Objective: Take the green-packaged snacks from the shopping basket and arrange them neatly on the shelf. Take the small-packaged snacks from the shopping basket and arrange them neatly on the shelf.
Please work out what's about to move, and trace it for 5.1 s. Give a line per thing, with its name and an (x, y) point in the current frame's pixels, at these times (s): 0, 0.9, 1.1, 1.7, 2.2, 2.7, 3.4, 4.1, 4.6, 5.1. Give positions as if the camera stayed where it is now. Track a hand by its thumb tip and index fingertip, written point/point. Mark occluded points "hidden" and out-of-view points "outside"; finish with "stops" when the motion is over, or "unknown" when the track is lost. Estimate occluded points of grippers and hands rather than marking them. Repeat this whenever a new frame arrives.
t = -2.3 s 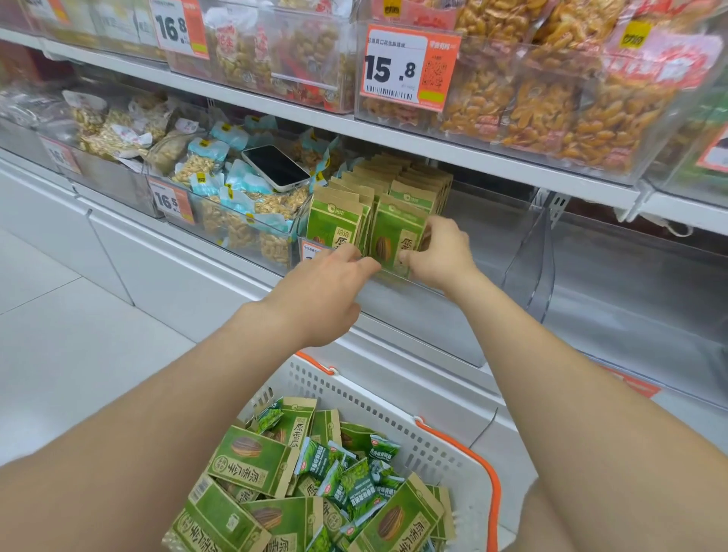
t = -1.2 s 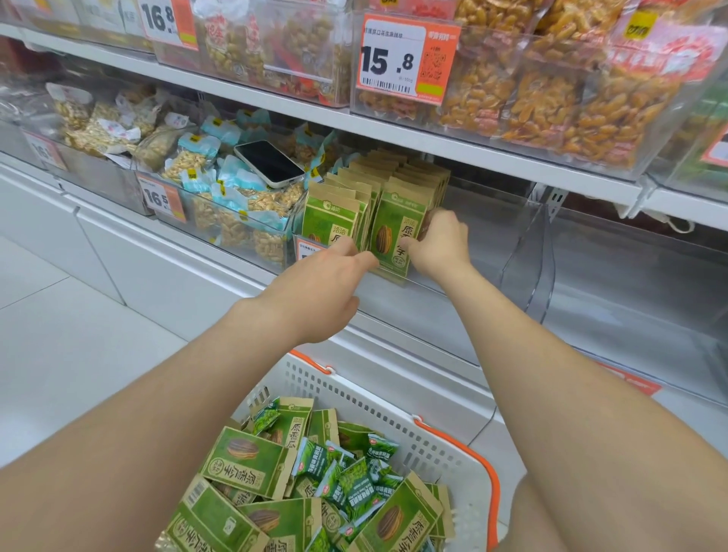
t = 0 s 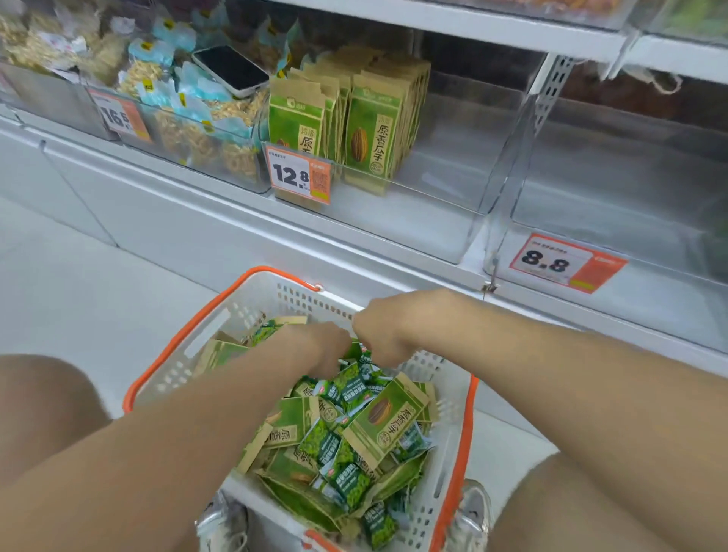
small green pea snack packet: hidden (394, 311) (421, 235) (580, 170) (546, 175) (529, 170) (535, 165) stops
left hand: (331, 370)/(331, 356) (386, 308)/(379, 298) (409, 241)/(399, 232) (518, 209)/(514, 189) (527, 190)/(533, 135) (525, 202)/(529, 126) (474, 196)/(466, 194) (336, 379)/(366, 380) (388, 365)/(386, 353) (441, 282)/(435, 254)
right hand: (383, 343)/(390, 345) (424, 269)/(420, 266) (458, 190)/(458, 163) (613, 156)/(597, 171) (556, 158)/(565, 161) (544, 167)/(568, 162) (545, 156)/(537, 149) (396, 333)/(394, 323) (404, 313)/(404, 305) (449, 310)/(474, 297)

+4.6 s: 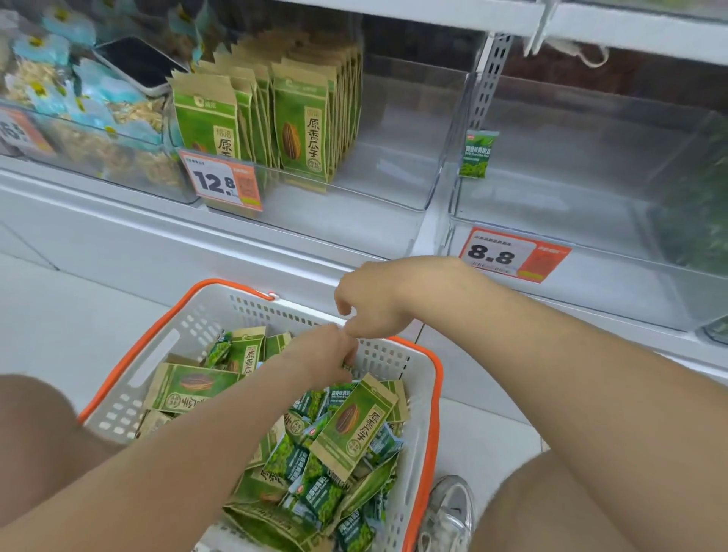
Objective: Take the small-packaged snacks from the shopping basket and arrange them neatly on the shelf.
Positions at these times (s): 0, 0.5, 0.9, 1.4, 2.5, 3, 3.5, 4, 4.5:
small green pea snack packet: hidden (390, 292) (404, 233) (515, 149) (470, 163) (479, 149) stops
green and tan sunflower seed packet: (355, 425) (355, 425) (355, 425) (355, 425) (355, 425) (355, 425) (355, 425) (359, 426) (376, 389)
left hand: (348, 372)/(347, 359) (379, 290)/(370, 260) (368, 188)/(381, 205) (438, 180)/(442, 159) (467, 169)/(452, 147) (432, 174)/(415, 161) (353, 349)/(350, 351) (360, 413)/(351, 402) (376, 375)/(362, 371)
right hand: (352, 321)/(355, 310) (390, 319)/(417, 301) (405, 257)/(400, 240) (527, 139)/(510, 156) (473, 174)/(462, 176) (503, 143)/(496, 158) (373, 354)/(379, 348) (363, 327)/(373, 333) (382, 297)/(397, 307)

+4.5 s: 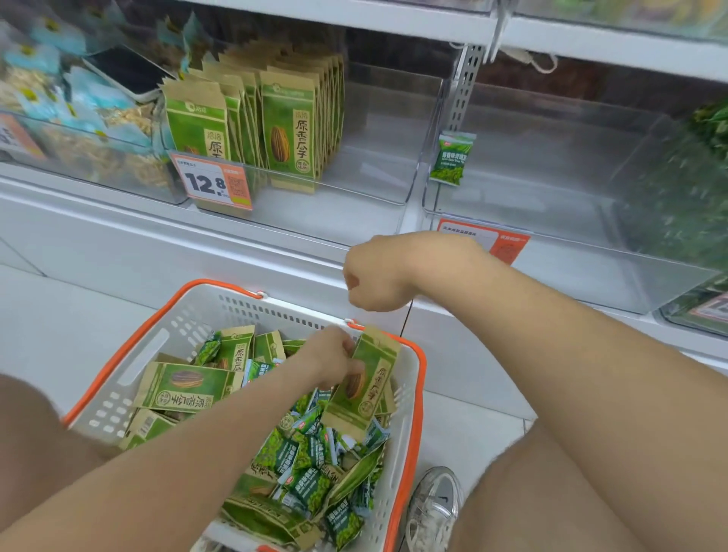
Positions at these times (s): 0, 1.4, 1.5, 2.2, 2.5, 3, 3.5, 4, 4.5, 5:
green and tan sunflower seed packet: (363, 382) (286, 123) (284, 134) (269, 128) (232, 119) stops
green and tan sunflower seed packet: (185, 388) (185, 388) (185, 388) (185, 388) (185, 388) (185, 388) (196, 398) (254, 300) (252, 191) (266, 62)
left hand: (361, 366)/(348, 363) (267, 186)/(267, 165) (274, 182)/(275, 171) (273, 193)/(273, 156) (252, 179)/(243, 178) (213, 345)/(195, 350) (184, 387)/(192, 378) (247, 298)/(237, 292) (235, 183)/(253, 181) (211, 129)/(223, 138)
right hand: (362, 286)/(377, 295) (303, 132)/(311, 125) (299, 142)/(308, 141) (290, 144)/(318, 141) (259, 128)/(273, 151) (249, 326)/(266, 323) (223, 331)/(226, 327) (220, 214)/(204, 216) (257, 126)/(266, 142) (287, 49)/(295, 47)

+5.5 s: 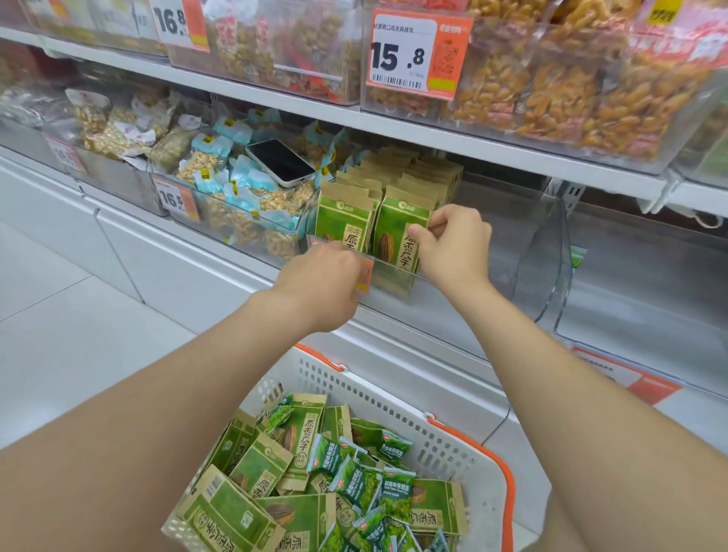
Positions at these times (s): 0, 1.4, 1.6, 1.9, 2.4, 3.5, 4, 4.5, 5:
green and tan sunflower seed packet: (400, 240) (397, 256) (397, 256) (397, 256) (397, 256) hidden hidden hidden hidden
green and tan sunflower seed packet: (230, 516) (230, 516) (230, 516) outside (365, 427) (416, 249) (395, 255) (406, 257) (395, 245)

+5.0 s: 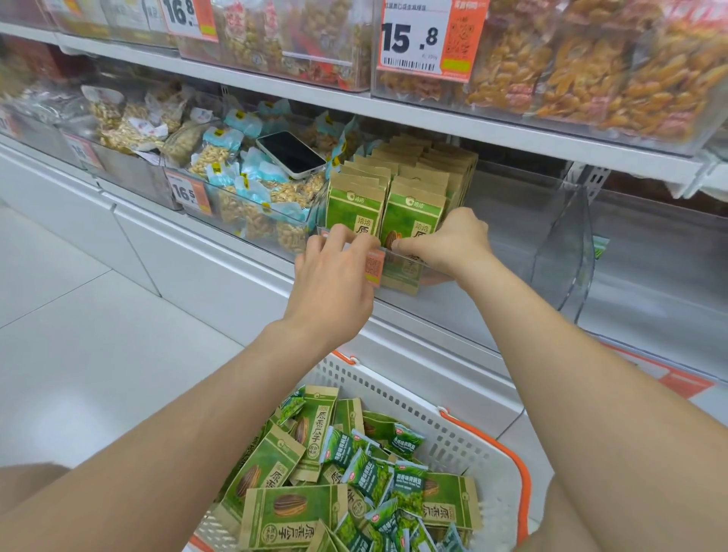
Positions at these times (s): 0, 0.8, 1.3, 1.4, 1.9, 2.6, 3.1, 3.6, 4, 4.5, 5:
green and tan sunflower seed packet: (293, 516) (293, 516) (295, 535) (299, 535) (347, 466) (422, 313) (423, 230) (400, 250) (399, 244) stops
green and tan sunflower seed packet: (324, 542) (324, 542) (324, 542) (324, 542) (324, 542) (324, 542) (324, 542) (324, 542) (324, 542) outside outside
left hand: (361, 275)/(374, 239) (348, 418)/(332, 424) (298, 505)/(323, 475) (303, 503)/(318, 482) (341, 444)/(346, 428) (392, 299)/(407, 297) (368, 313)/(386, 255) (371, 301)/(387, 245) (376, 344)/(379, 342) outside (378, 530)/(381, 518)
right hand: (391, 239)/(418, 236) (378, 428)/(391, 428) (384, 475)/(386, 478) (381, 473)/(382, 476) (422, 416)/(417, 423) (428, 294)/(437, 297) (441, 228)/(452, 235) (417, 243)/(436, 271) (401, 343)/(409, 355) (438, 505)/(457, 521) (441, 480)/(449, 479)

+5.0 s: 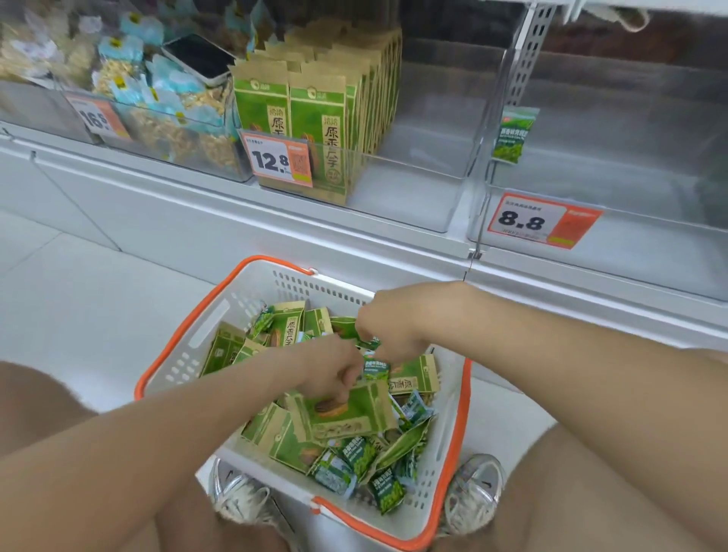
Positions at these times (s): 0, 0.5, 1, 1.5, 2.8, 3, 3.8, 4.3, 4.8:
green and tan sunflower seed packet: (340, 411) (348, 202) outside (322, 97) (304, 112) (306, 114) (309, 116) (311, 126) (310, 135)
left hand: (341, 395)/(342, 385) (342, 214)/(348, 205) (294, 136)/(300, 103) (283, 85)/(305, 64) (301, 137)/(291, 131) (308, 133)/(289, 132) (299, 123)/(277, 125) (296, 127)/(286, 36) (292, 127)/(269, 40)
right hand: (382, 341)/(390, 340) (360, 174)/(376, 167) (383, 59)/(391, 45) (348, 116)/(357, 105) (336, 119)/(351, 129) (312, 120)/(343, 123) (328, 120)/(348, 116) (321, 119)/(363, 105) (346, 137)/(354, 170)

